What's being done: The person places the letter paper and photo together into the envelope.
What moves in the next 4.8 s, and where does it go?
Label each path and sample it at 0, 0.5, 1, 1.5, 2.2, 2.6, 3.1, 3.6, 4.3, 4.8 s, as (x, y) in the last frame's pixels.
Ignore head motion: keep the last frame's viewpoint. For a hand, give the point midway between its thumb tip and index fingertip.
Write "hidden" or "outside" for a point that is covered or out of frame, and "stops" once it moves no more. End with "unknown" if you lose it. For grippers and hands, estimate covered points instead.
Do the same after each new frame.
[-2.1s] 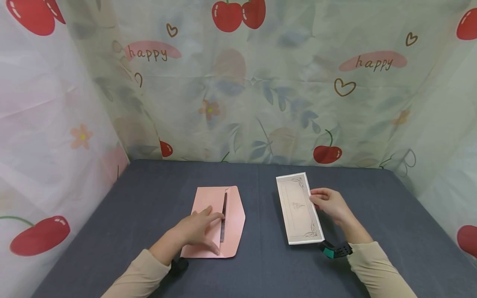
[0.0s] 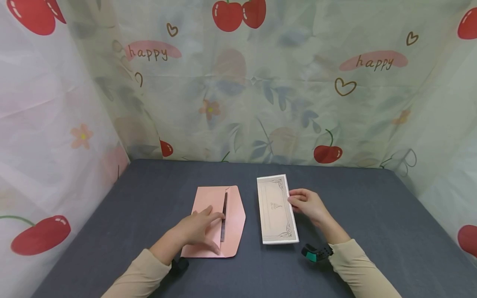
folded cream letter paper with ornate border: (277, 209) (270, 211) (265, 212) (261, 213) (254, 215) (250, 216) (247, 217) (244, 217) stops
right hand: (287, 193) (281, 195) (277, 197) (272, 197) (266, 200) (262, 200) (259, 201) (257, 202) (255, 200) (254, 199)

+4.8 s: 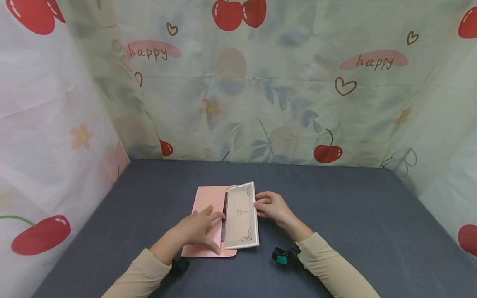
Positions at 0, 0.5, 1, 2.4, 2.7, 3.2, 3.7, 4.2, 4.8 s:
folded cream letter paper with ornate border: (241, 216) (240, 216) (237, 217) (233, 219) stops
right hand: (254, 199) (252, 198) (250, 200) (244, 202) (243, 203) (241, 203) (239, 203) stops

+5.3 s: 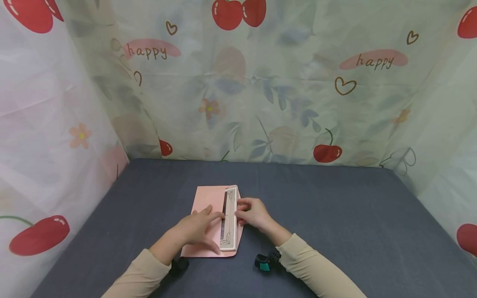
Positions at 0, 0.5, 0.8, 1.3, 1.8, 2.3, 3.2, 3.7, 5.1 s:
right hand: (236, 205) (234, 207) (233, 207) (232, 207) (231, 207) (230, 207) (228, 208) stops

